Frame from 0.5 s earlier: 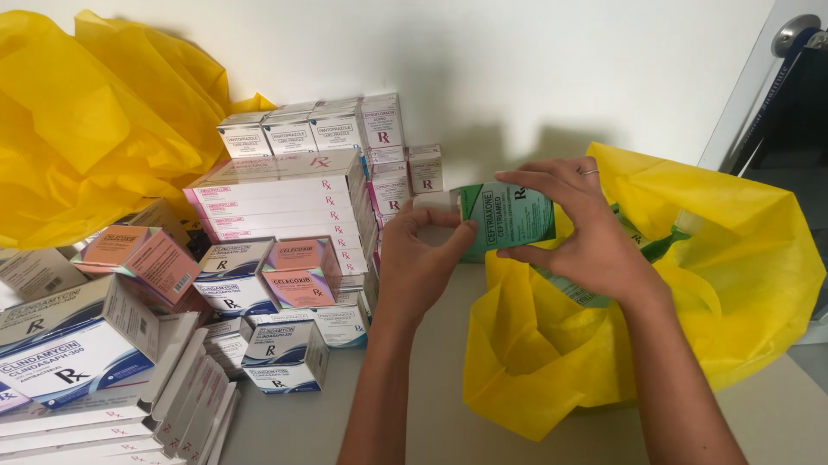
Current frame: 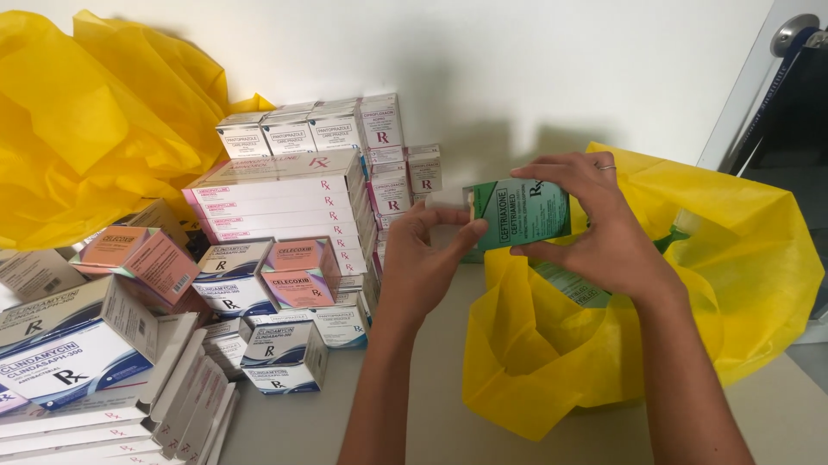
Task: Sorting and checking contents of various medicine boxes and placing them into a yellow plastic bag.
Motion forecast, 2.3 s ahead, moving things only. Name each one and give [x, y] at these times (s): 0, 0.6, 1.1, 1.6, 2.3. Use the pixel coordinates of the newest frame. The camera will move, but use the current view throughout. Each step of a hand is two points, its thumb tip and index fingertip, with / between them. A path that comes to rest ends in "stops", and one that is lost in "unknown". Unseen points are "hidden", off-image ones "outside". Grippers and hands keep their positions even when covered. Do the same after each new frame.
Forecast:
left hand: [483, 224]/[475, 227] [477, 229]/[474, 229] [455, 220]/[455, 223] [448, 221]/[442, 229] [460, 218]/[456, 228]
right hand: [516, 257]/[516, 177] [518, 266]/[516, 188] [531, 260]/[529, 187] [519, 253]/[525, 181] [513, 268]/[520, 200]

